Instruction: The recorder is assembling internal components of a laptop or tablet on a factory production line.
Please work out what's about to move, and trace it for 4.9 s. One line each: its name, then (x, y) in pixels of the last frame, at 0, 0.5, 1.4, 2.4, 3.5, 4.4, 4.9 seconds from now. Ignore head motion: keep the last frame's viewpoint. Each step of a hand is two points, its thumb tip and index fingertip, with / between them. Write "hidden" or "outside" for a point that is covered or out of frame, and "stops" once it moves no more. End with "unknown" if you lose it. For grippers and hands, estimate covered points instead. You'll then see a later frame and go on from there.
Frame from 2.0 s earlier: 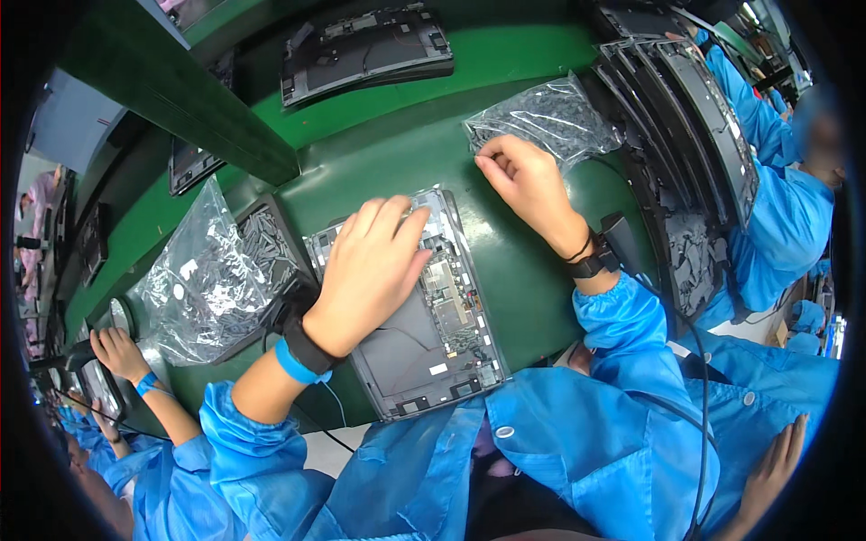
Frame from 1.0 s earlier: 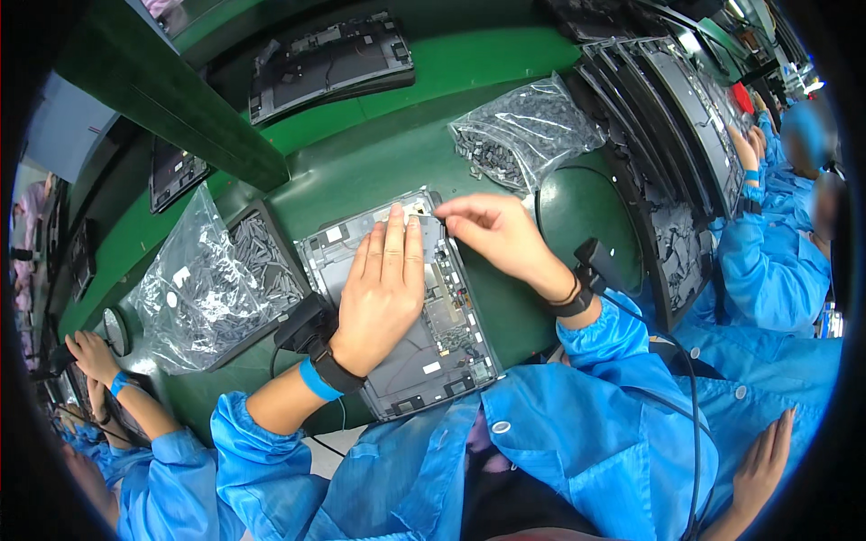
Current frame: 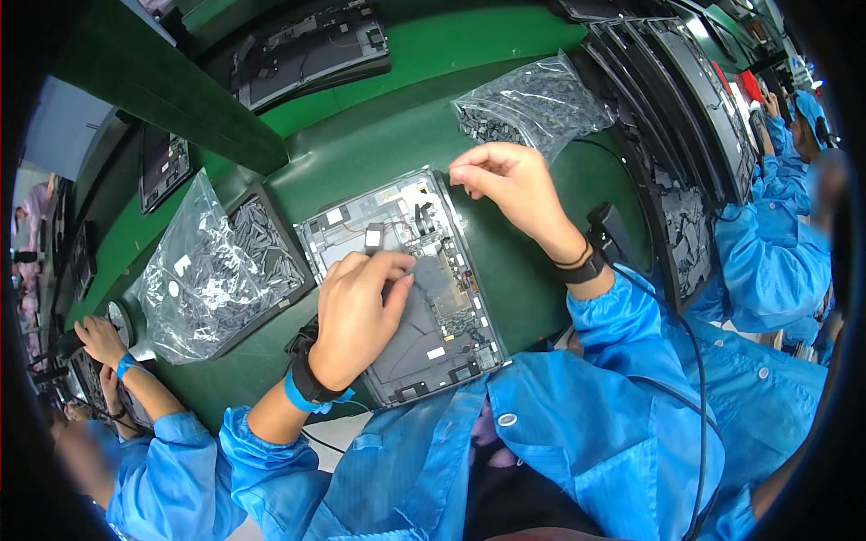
left hand: (404, 283)/(405, 265) (262, 273)/(258, 264) (253, 265)/(248, 266) (331, 253)/(334, 250) (346, 228)/(351, 223) (367, 185)/(367, 176) (394, 188)/(394, 180)
right hand: (455, 174)/(451, 172) (434, 175)/(429, 167) (441, 179)/(443, 175) (437, 174)/(431, 163) (442, 177)/(434, 159) (428, 185)/(431, 184) (428, 182)/(427, 178)

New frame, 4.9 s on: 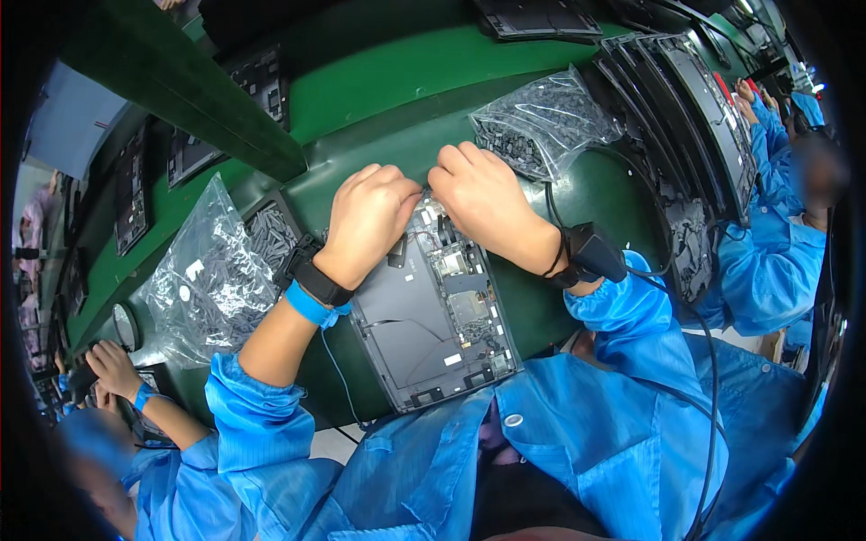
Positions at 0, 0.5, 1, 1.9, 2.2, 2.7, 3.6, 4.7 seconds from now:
open gray tablet chassis: (428, 300) (428, 300) (428, 300) (428, 300) (428, 300) (428, 300) (426, 280) (311, 85)
open gray tablet chassis: (244, 101) (244, 101) (244, 101) (244, 101) (244, 101) (244, 101) (244, 101) (167, 157)
small gray cover plate: (464, 283) (464, 283) (464, 283) (446, 231) (442, 203) (439, 202) hidden hidden
left hand: (413, 199)/(413, 191) (413, 202)/(410, 195) (417, 199)/(410, 198) (436, 216)/(439, 209) (403, 189)/(406, 177) (413, 199)/(414, 192) (404, 351)/(372, 305) (179, 188)/(169, 198)
right hand: (446, 193)/(446, 190) (445, 193)/(445, 188) (446, 195)/(444, 189) (477, 258)/(461, 246) (467, 235)/(449, 219) (457, 238)/(445, 220) (515, 293)/(515, 228) (346, 62)/(347, 45)

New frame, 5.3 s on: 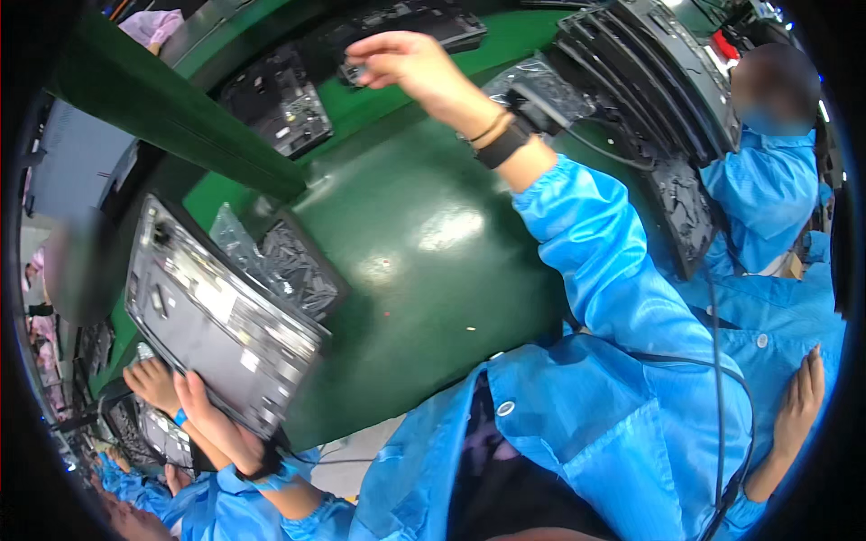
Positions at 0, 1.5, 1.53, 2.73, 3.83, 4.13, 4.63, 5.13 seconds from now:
open gray tablet chassis: (223, 318) (534, 335) (534, 335) hidden hidden hidden hidden hidden
open gray tablet chassis: (410, 32) (413, 196) (417, 220) (437, 282) stops
left hand: (182, 386)/(173, 375) (360, 221)/(356, 193) (357, 247)/(352, 214) (346, 315)/(311, 280) (432, 294)/(439, 260) (270, 304)/(266, 298) (301, 277)/(295, 275) (296, 277)/(291, 277)
right hand: (356, 65)/(344, 55) (550, 235)/(538, 180) (569, 230)/(554, 180) (492, 160)/(493, 156) (466, 152)/(460, 143) (512, 132)/(503, 125) (443, 173)/(439, 169) (459, 166)/(451, 154)

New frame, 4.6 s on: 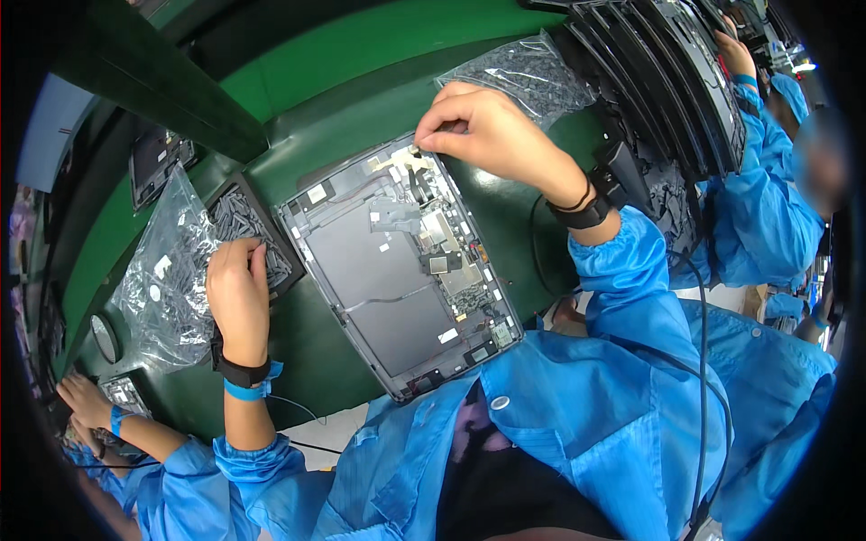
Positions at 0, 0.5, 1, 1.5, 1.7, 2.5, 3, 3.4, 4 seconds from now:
left hand: (258, 248)/(251, 245) (252, 247)/(247, 246) (286, 252)/(290, 236) (372, 214)/(357, 187) (382, 197)/(364, 170) (368, 139)/(367, 131) (384, 158)/(383, 151) (383, 156)/(381, 148) (388, 152)/(390, 140)
right hand: (429, 143)/(425, 137) (448, 137)/(441, 123) (432, 143)/(436, 134) (419, 183)/(414, 161) (411, 176)/(396, 156) (422, 148)/(422, 137) (414, 149)/(416, 141) (422, 148)/(420, 141) (430, 187)/(421, 154)

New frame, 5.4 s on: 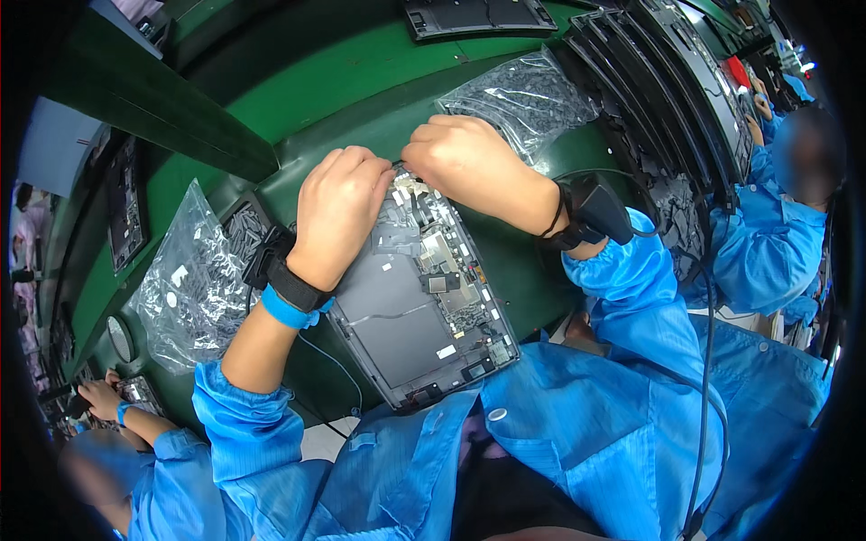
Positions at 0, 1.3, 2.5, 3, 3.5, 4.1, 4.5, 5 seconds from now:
small gray cover plate: (396, 237) (396, 237) (395, 243) (406, 246) (414, 230) (416, 179) stops
left hand: (384, 176)/(385, 167) (390, 174)/(386, 174) (384, 252)/(378, 221) (391, 267)/(394, 223) (385, 259)/(403, 230) (378, 181)/(380, 165) stops
right hand: (423, 169)/(423, 163) (429, 170)/(448, 173) (427, 165)/(440, 164) (449, 239)/(428, 229) (437, 247)/(420, 236) (431, 215)/(430, 206) (434, 214)/(426, 202) (430, 217)/(420, 203)

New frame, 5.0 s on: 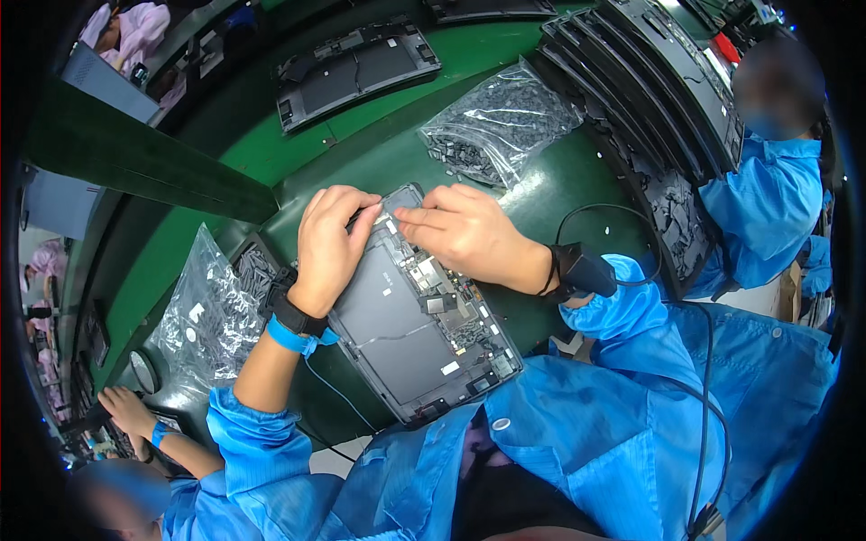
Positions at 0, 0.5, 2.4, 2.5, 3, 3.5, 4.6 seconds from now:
open gray tablet chassis: (411, 306) (411, 306) (412, 311) (411, 312) (405, 325) (172, 325) (124, 263)
open gray tablet chassis: (357, 74) (357, 74) (357, 74) (357, 74) (357, 74) (357, 74) (328, 137)
left hand: (374, 207)/(372, 200) (378, 206)/(370, 204) (341, 264)/(328, 245) (331, 273)/(313, 245) (394, 380)/(356, 343) (165, 385)/(150, 353) (305, 221)/(319, 200)
right hand: (424, 242)/(414, 229) (424, 234)/(416, 221) (408, 221)/(401, 171) (409, 219)/(404, 166) (466, 291)/(450, 235) (371, 104)/(364, 98) (409, 161)/(420, 128)

